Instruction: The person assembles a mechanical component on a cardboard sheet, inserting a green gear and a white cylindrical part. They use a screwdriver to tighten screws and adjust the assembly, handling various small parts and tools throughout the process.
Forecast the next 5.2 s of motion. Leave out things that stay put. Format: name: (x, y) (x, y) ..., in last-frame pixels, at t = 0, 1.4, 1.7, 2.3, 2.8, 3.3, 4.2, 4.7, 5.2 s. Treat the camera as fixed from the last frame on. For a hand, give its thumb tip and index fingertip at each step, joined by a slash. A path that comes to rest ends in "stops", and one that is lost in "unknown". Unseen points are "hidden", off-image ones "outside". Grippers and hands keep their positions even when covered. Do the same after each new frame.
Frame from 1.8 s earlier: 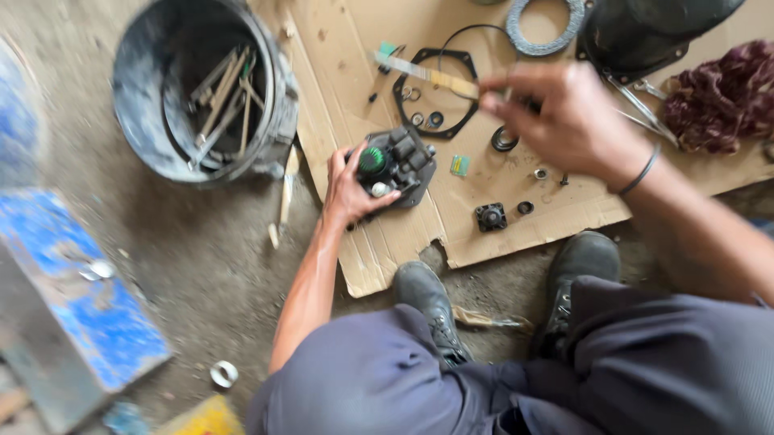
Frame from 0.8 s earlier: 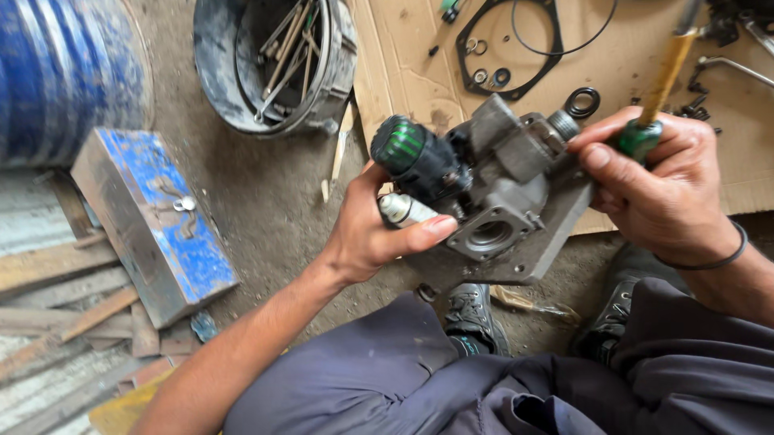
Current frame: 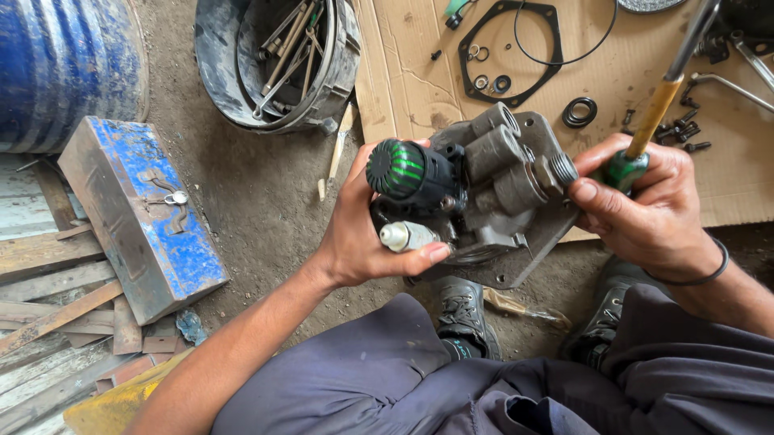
grey metal valve assembly with green-ribbed black cap: (474, 193) (474, 231) (469, 207) (436, 165) (426, 164) (436, 166) (429, 171) (431, 169) (434, 166)
green-handled screwdriver with yellow shaft sleeve: (653, 115) (695, 159) (678, 150) (739, 161) outside (769, 135) stops
left hand: (439, 254)/(427, 169) (433, 248)/(454, 254) (430, 231)/(446, 214) (432, 206)/(417, 148) (422, 198)/(405, 141) (431, 200)/(411, 140) (435, 201)/(412, 142) (433, 199)/(412, 141) (436, 196)/(417, 137)
right hand: (580, 189)/(576, 177) (636, 193)/(632, 186) (631, 180)/(631, 176) (738, 194)/(763, 192) (758, 155)/outside (678, 111)/(696, 105) (441, 153)/(434, 145) (447, 152)/(435, 147) (447, 153)/(442, 142)

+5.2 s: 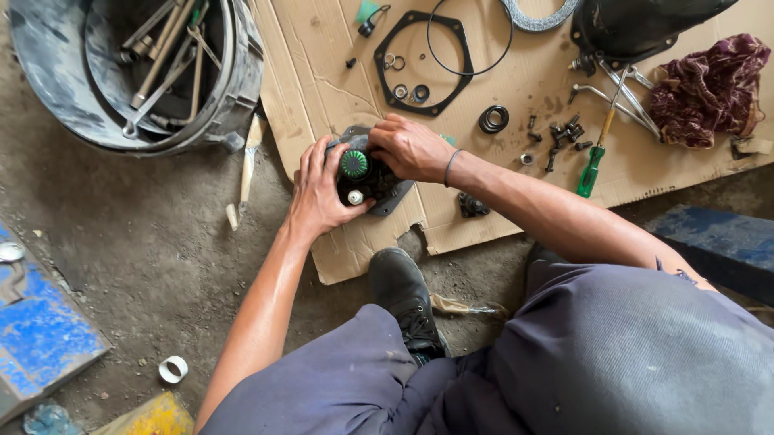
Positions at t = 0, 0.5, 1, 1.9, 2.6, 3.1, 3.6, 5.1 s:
grey metal valve assembly with green-ribbed black cap: (365, 173) (380, 176) (383, 176) (372, 175) (370, 170) (363, 171) stops
small dark screw: hidden hidden hidden hidden hidden (525, 139) (497, 146) hidden
left hand: (368, 205)/(344, 144) (381, 202)/(359, 137) (385, 201)/(363, 134) (375, 203)/(348, 143) (367, 204)/(342, 145) (364, 206)/(339, 146) (391, 202)/(320, 169) (378, 213)/(333, 177)
right hand: (379, 158)/(373, 148) (398, 170)/(385, 154) (402, 163)/(391, 148) (385, 156)/(372, 147) (464, 152)/(459, 138) (534, 149)/(538, 138) (496, 150)/(498, 139) (394, 197)/(367, 186)

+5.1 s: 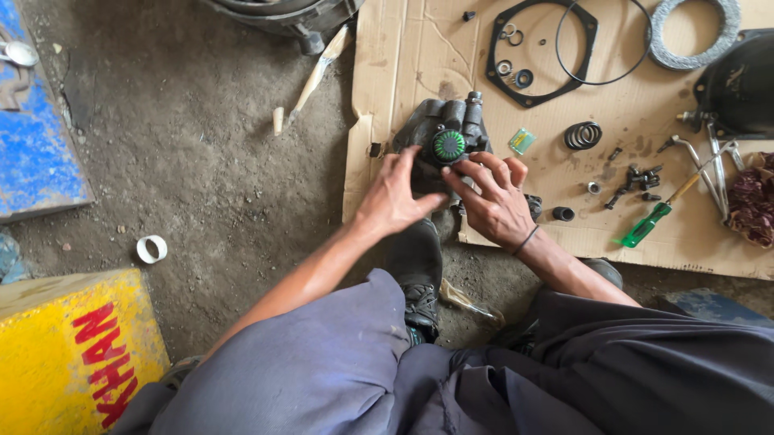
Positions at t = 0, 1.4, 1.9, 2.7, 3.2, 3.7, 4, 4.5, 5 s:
left hand: (440, 198)/(411, 138) (428, 138)/(411, 96) (429, 139)/(413, 95) (429, 140)/(414, 96) (430, 141)/(414, 96) (430, 140)/(414, 95) (430, 141)/(415, 96) stops
right hand: (468, 191)/(451, 168) (476, 159)/(480, 148) (475, 159)/(479, 148) (476, 160)/(481, 149) (478, 163)/(484, 151) (478, 162)/(486, 150) (479, 162)/(486, 150) (479, 162)/(488, 150) (641, 210)/(676, 203)

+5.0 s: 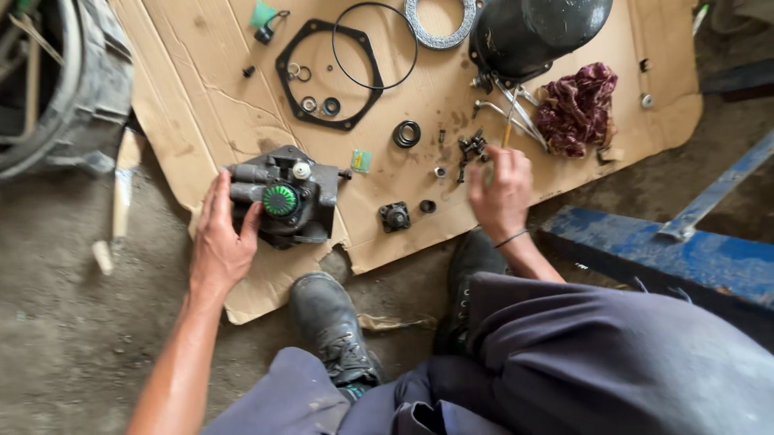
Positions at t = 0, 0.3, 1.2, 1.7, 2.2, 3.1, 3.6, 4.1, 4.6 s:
grey metal valve assembly with green-ribbed black cap: (284, 198) (297, 201) (263, 227) (269, 220) (270, 224) (239, 244) (242, 243) (235, 248) (248, 239)
green-handled screwdriver with yellow shaft sleeve: (507, 133) (517, 143) (286, 173) (271, 188) (271, 185) (268, 194) (268, 198) (263, 207) (271, 188)
left hand: (260, 206)/(221, 173) (261, 206)/(230, 175) (306, 182)/(297, 186) (305, 184)/(300, 186) (301, 181)/(302, 178) (303, 198)/(292, 176) (300, 194)/(288, 165) (300, 200)/(284, 169) (307, 191)/(296, 175)
right hand: (466, 171)/(484, 152) (512, 169)/(529, 152) (276, 169)/(265, 132) (268, 197)/(206, 166) (264, 179)/(214, 163) (282, 200)/(295, 158) (286, 220)/(300, 174) (283, 227)/(300, 177) (277, 224)/(303, 174)

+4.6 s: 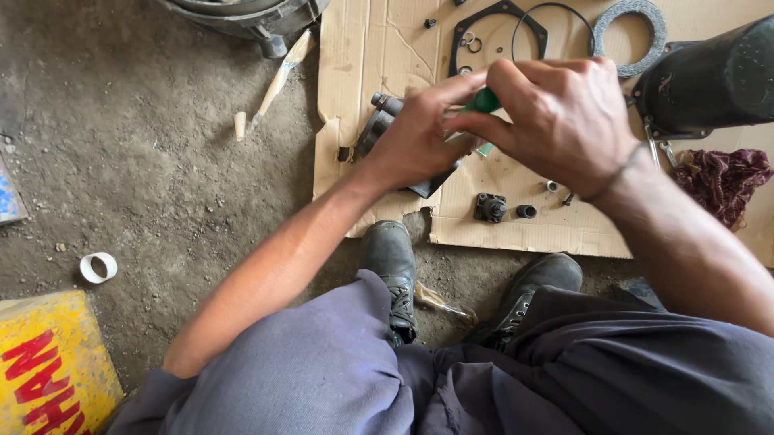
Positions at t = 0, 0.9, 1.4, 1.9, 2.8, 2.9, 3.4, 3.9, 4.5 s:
green-handled screwdriver with yellow shaft sleeve: (469, 108) (483, 122) (476, 141) hidden hidden hidden hidden hidden hidden
left hand: (482, 131)/(484, 112) (510, 149)/(503, 118) (517, 165)/(498, 109) (435, 119)/(463, 86) (498, 193)/(500, 147) (499, 199)/(504, 153) (518, 196)/(532, 153) (523, 192)/(533, 151) (516, 189)/(525, 152)
right hand: (462, 138)/(515, 107) (497, 131)/(504, 109) (452, 181)/(470, 96) (415, 186)/(403, 111) (427, 212)/(449, 179) (432, 192)/(454, 171) (439, 154)/(449, 151) (425, 231)/(419, 182) (448, 149)/(443, 124)

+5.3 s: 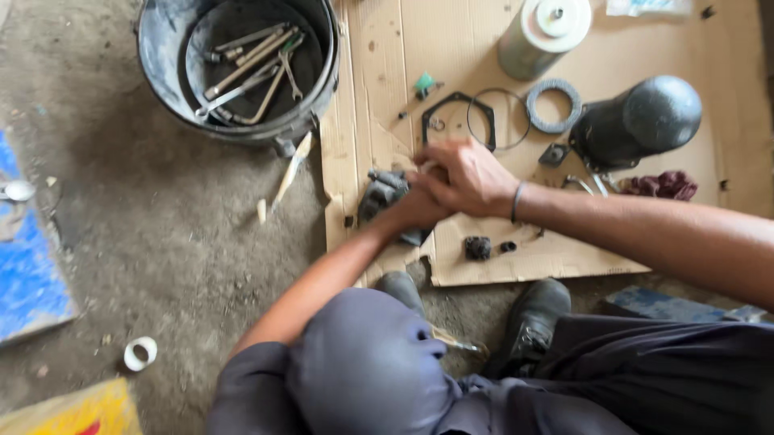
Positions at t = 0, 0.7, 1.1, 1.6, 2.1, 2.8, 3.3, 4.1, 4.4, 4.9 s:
grey metal valve assembly with green-ribbed black cap: (389, 203) (403, 201) (402, 203) (413, 201) (413, 199) (415, 202) (415, 204) (417, 208) (419, 209) (418, 221)
green-handled screwdriver with yellow shaft sleeve: hidden (436, 167) (422, 166) (402, 163) (401, 167) (399, 173) (395, 169) hidden hidden hidden
left hand: (466, 189)/(473, 169) (389, 176)/(379, 157) (397, 189)/(396, 160) (412, 170)/(412, 158) (408, 176)/(405, 165) (416, 181)/(406, 153) (417, 182)/(412, 165) (428, 182)/(428, 180) (426, 191)/(423, 187) (434, 182)/(436, 178)
right hand: (415, 177)/(421, 162) (430, 145)/(435, 136) (421, 179)/(430, 161) (398, 160)/(407, 146) (392, 179)/(395, 162) (402, 171)/(418, 150) (402, 179)/(432, 146) (399, 191)/(404, 164) (400, 176)/(433, 150) (408, 180)/(411, 165)

